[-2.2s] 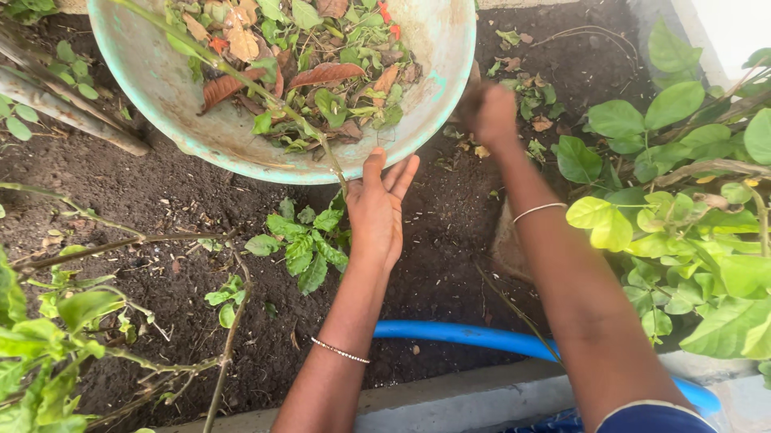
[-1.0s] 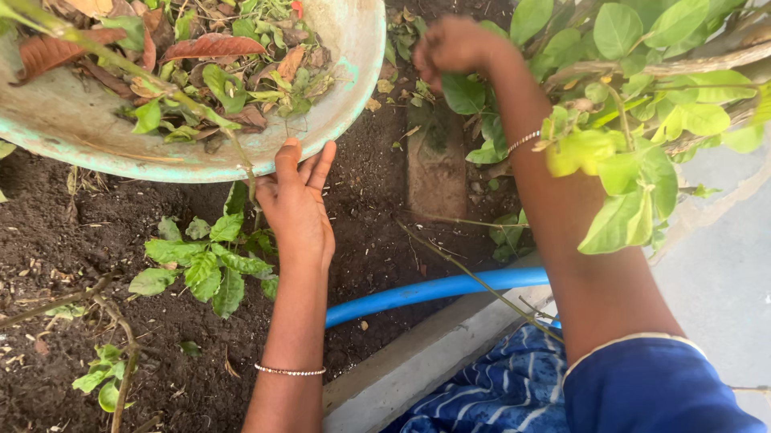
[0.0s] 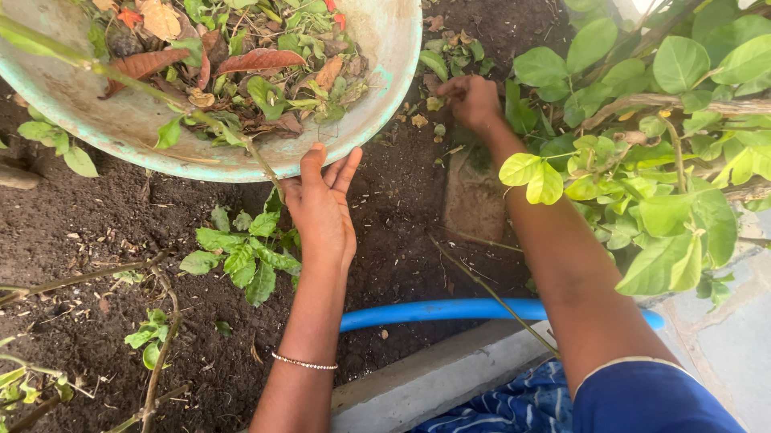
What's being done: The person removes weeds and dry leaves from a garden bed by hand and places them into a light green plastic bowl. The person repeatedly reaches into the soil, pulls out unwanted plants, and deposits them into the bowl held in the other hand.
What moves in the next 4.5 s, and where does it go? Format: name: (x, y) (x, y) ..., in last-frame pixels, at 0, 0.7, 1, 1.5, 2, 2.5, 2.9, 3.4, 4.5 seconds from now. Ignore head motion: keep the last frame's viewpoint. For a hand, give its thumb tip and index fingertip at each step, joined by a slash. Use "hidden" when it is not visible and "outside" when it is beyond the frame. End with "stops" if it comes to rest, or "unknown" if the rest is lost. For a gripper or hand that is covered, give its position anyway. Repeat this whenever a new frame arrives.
light green plastic bowl: (211, 42) (170, 48) (152, 43) (172, 44) (159, 53) (154, 46) (154, 50) (154, 43) (171, 46)
bunch of yellowish leaves: (431, 106) (419, 113) (423, 45) (307, 17) (280, 88) stops
oval ribbed brown dry leaf: hidden (386, 88) (386, 88) (386, 88) (386, 88) (386, 88) (386, 88) (386, 87) (276, 13)
left hand: (317, 150)/(295, 137) (303, 147)/(278, 136) (302, 148)/(281, 139) (309, 151)/(302, 142) (299, 153)/(280, 148) (291, 151)/(272, 146) (289, 151)/(268, 149) (295, 149)/(276, 142) (305, 150)/(307, 140)
right hand: (450, 104)/(441, 94) (412, 129)/(403, 119) (415, 56)/(411, 40) outside outside (351, 110)/(342, 96) (345, 114)/(340, 105) (378, 118)/(378, 89) (329, 18)/outside

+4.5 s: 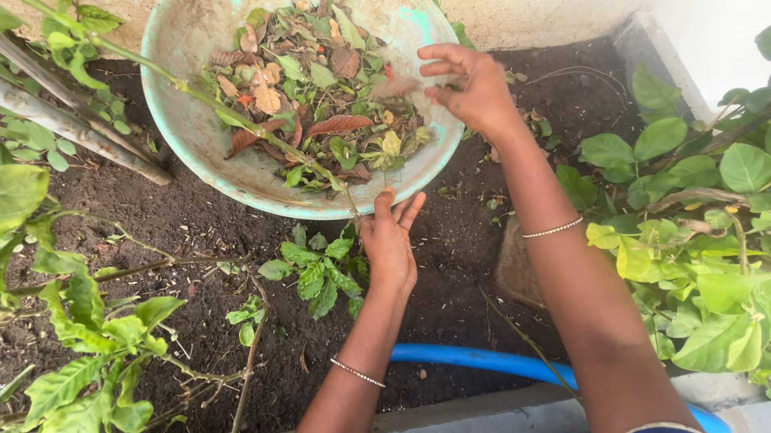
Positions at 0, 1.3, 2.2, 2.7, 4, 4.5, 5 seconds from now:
light green plastic bowl: (307, 96) (306, 98) (309, 100) (312, 97) (310, 101) (317, 102) (326, 100)
oval ribbed brown dry leaf: (395, 87) (404, 111) stops
small weed sprig: hidden (454, 195) (482, 195) (466, 96) hidden hidden hidden
left hand: (387, 192)/(388, 182) (391, 195)/(387, 185) (394, 195)/(394, 186) (395, 195)/(395, 185) (396, 198)/(393, 186) (397, 200)/(398, 192) (404, 201)/(407, 194)
right hand: (429, 90)/(423, 58) (451, 204)/(449, 190) (484, 200)/(478, 194) (466, 93)/(471, 86) (511, 199)/(507, 198) (464, 85)/(462, 40) (517, 134)/(525, 114)

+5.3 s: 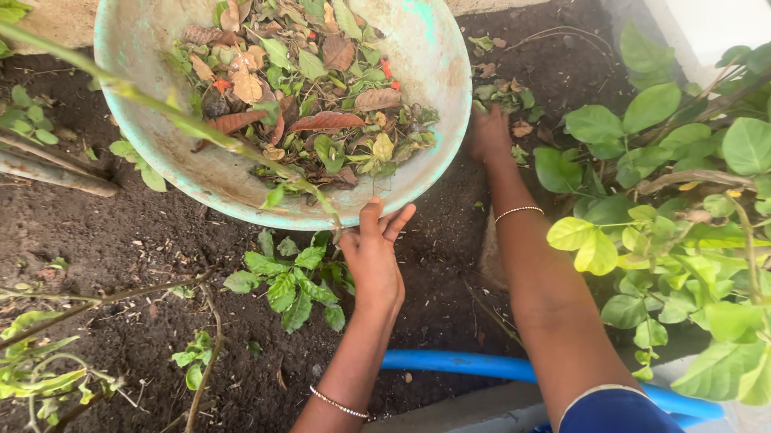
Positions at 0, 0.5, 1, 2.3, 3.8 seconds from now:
light green plastic bowl: (283, 93) (282, 91) (287, 92) (268, 101) (267, 92)
bunch with long green leaf and dry leaves: (489, 102) (511, 84) (385, 84) (403, 93) (403, 93)
handful of brown leaves and weeds: (518, 102) (518, 102) (518, 102) (500, 115) (370, 103)
right hand: (473, 137)/(471, 104) (497, 83)/(502, 76) (404, 43)/(396, 35) (487, 125)/(493, 111) (403, 40)/(395, 25)

